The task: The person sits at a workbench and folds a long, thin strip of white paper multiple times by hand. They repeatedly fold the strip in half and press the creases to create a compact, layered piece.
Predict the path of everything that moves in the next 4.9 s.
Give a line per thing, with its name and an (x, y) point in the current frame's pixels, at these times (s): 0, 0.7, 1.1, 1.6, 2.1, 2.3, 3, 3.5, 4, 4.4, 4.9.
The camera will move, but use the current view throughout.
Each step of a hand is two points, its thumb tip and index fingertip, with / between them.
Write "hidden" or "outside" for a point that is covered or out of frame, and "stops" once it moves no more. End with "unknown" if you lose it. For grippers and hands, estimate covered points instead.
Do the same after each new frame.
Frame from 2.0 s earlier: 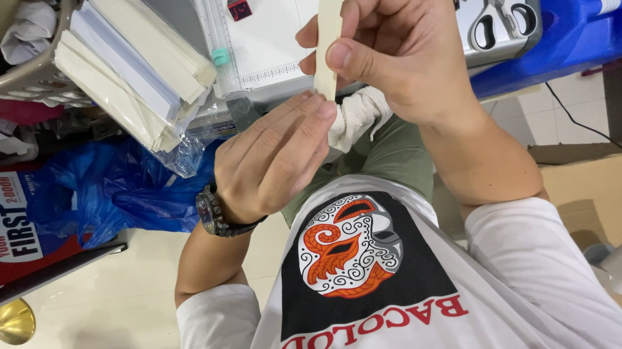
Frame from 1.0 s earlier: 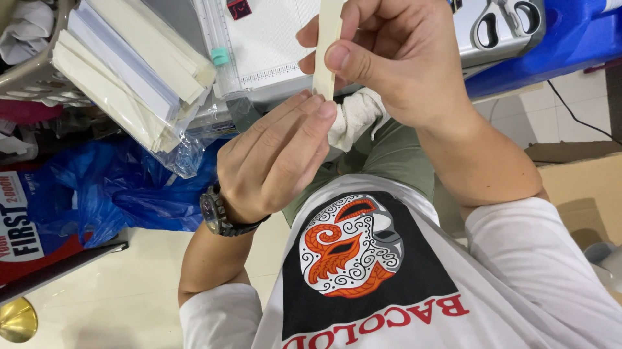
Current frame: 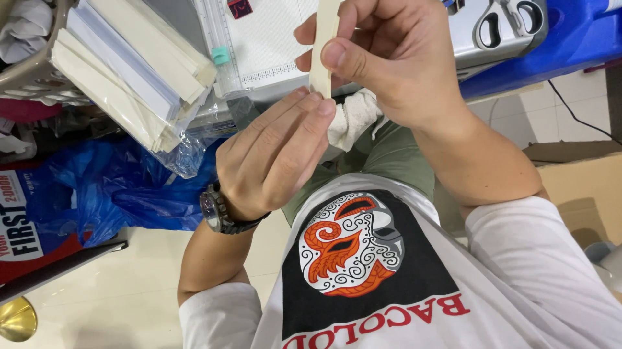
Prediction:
long cream paper strip: (325, 34) (321, 33) (324, 32) (306, 41) (258, 129) (268, 130) (284, 80) (344, 39) (334, 38) outside outside
short folded cream paper piece: hidden hidden (321, 97) (329, 81) (314, 156) (318, 166) (329, 149) (337, 137) (328, 83) (321, 42) outside
left hand: (320, 109)/(323, 107) (314, 107)/(323, 101) (303, 97)/(298, 89) (196, 91)/(204, 87) (221, 98)/(230, 97) (232, 93)/(244, 86) (258, 47)/(244, 29) (310, 102)/(307, 105) (325, 103)/(302, 99) (333, 46)/(313, 41) (330, 22)/(311, 3)
right hand: (320, 53)/(339, 44) (317, 48)/(334, 42) (322, 56)/(336, 42) (337, 54)/(352, 39) (310, 148)/(308, 135) (307, 154)/(297, 149) (313, 123)/(284, 114) (358, 59)/(327, 58) (350, 77)/(318, 59) (317, 32)/(331, 23) (315, 13)/(324, 8)

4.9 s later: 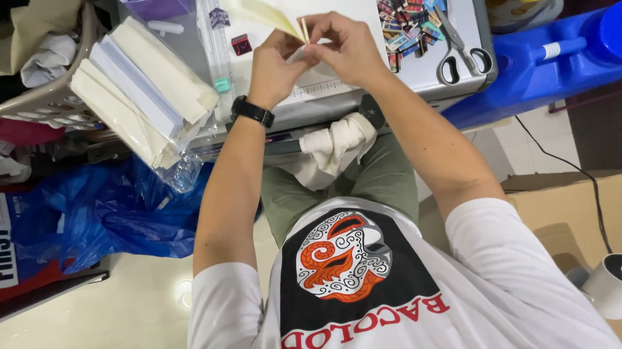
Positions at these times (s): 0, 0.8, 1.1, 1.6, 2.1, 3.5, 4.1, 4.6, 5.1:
long cream paper strip: (272, 16) (329, 20) (305, 23) (311, 24) (288, 24) (280, 32) (286, 8) (364, 12) (410, 14)
short folded cream paper piece: (305, 31) hidden hidden hidden hidden (315, 81) (342, 82) (428, 89) (441, 100)
left hand: (320, 54)/(304, 40) (304, 53)/(285, 44) (307, 58)/(288, 35) (310, 65)/(292, 40) (308, 53)/(289, 48) (303, 52)/(290, 59) (290, 21)/(268, 22) unknown
right hand: (307, 47)/(315, 43) (297, 66)/(301, 59) (302, 70)/(306, 59) (302, 69)/(310, 60) (303, 73)/(309, 58) (310, 97)/(307, 56) (349, 85)/(351, 55) (435, 91)/(451, 76) (445, 99)/(463, 70)

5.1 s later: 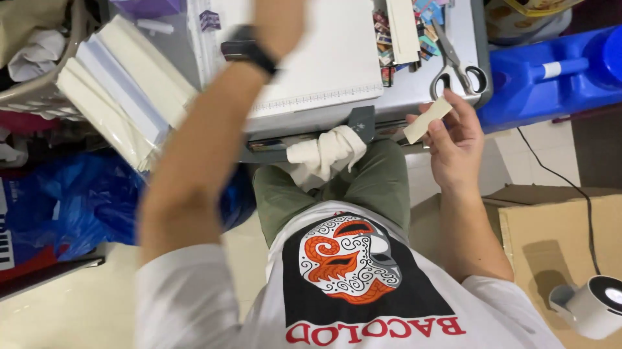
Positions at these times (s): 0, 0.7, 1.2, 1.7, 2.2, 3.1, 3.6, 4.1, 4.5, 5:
short folded cream paper piece: (428, 120) (346, 123) (347, 107) (324, 91) (314, 111) (293, 146) (289, 148) (302, 168) (297, 174) (314, 174)
black and pink miniature book cover: (228, 57) (229, 63) (245, 73) (291, 116) (284, 130) (276, 148) (270, 156) (271, 163) (273, 167) (284, 165)
right hand: (432, 120)/(451, 92) (351, 123)/(358, 106) (352, 108)/(359, 91) (338, 86)/(340, 73) (329, 109)/(335, 94) (302, 143)/(292, 135) (292, 147)/(282, 134) (296, 184)/(303, 153) (292, 183)/(291, 160) (315, 191)/(323, 160)

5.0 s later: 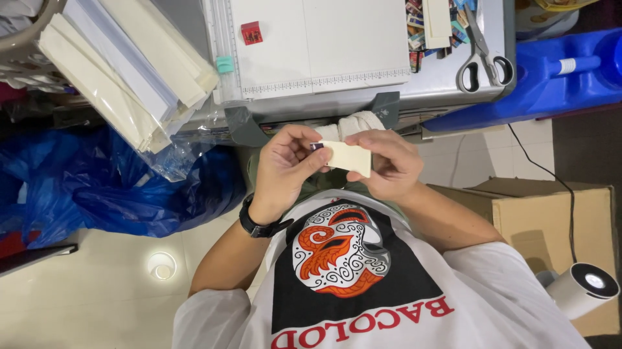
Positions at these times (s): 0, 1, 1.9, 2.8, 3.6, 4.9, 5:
long cream paper strip: (436, 23) (436, 23) (436, 23) (436, 23) (436, 23) outside outside
short folded cream paper piece: (347, 157) (402, 97) (329, 117) (333, 142) (325, 144) (316, 152) (317, 152)
black and pink miniature book cover: (317, 146) (311, 47) stops
left hand: (328, 151)/(318, 137) (312, 52)/(319, 39) (336, 139)/(320, 134) (338, 146)/(330, 135) (338, 157)/(325, 136) (311, 152)/(304, 136) (312, 153)/(305, 136)
right hand: (348, 175)/(361, 142) (414, 103)/(421, 72) (329, 116)/(333, 93) (409, 90)/(428, 84) (331, 156)/(334, 147) (435, 1)/outside (438, 1)/outside

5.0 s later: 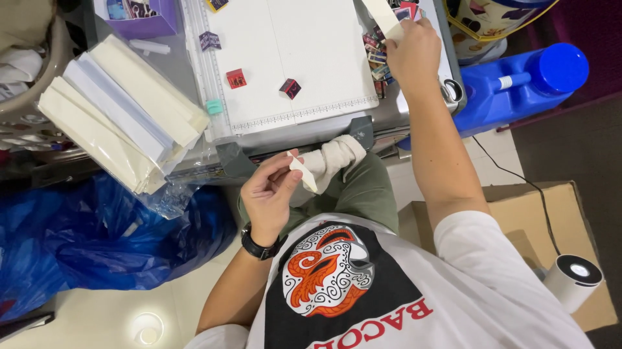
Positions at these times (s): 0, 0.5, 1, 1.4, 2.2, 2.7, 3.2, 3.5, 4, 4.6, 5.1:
long cream paper strip: (382, 15) (387, 19) (386, 18) (391, 114) (320, 174) (323, 183) (327, 190) (333, 196) (332, 201) (318, 197) (313, 199)
short folded cream paper piece: (303, 174) (302, 171) (306, 168) (321, 154) (303, 171) (299, 177) (298, 183) (298, 195) (300, 200) (296, 195) (293, 193)
left hand: (299, 175)/(291, 161) (297, 169)/(289, 153) (303, 162)/(293, 146) (315, 145)/(311, 134) (301, 168)/(279, 143) (299, 180)/(291, 167) (300, 194)/(294, 184) (300, 210)/(281, 182) (301, 216)/(292, 204) (306, 208)/(295, 200) (304, 205)/(292, 192)
right hand: (389, 41)/(402, 29) (396, 39)/(405, 21) (391, 36)/(399, 17) (378, 98)/(374, 77) (341, 187)/(325, 172) (338, 201)/(326, 177) (344, 207)/(328, 184) (350, 212)/(333, 185) (345, 219)/(330, 186) (335, 214)/(311, 182) (318, 215)/(307, 190)

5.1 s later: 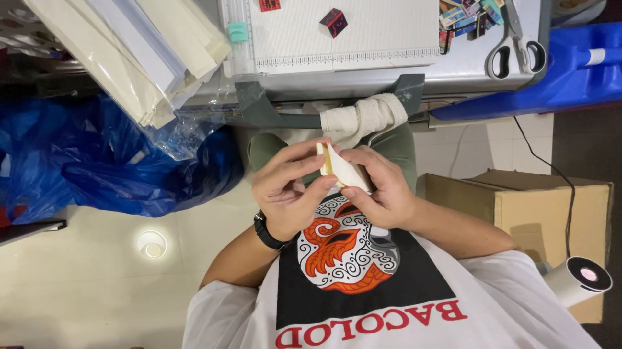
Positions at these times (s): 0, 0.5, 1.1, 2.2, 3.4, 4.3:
long cream paper strip: (349, 173) (350, 178) (352, 186) (355, 188) (354, 188) (350, 196)
short folded cream paper piece: (324, 160) (328, 160) (330, 168) (328, 187) (332, 195) (325, 202)
left hand: (336, 177)/(325, 160) (341, 176)/(326, 157) (339, 182)/(327, 161) (343, 206)/(333, 193) (341, 213)/(335, 212) (336, 216)/(336, 219)
right hand: (347, 188)/(338, 156) (347, 190)/(340, 160) (346, 194)/(336, 166) (344, 203)/(342, 168) (340, 199)/(334, 171) (338, 205)/(333, 177)

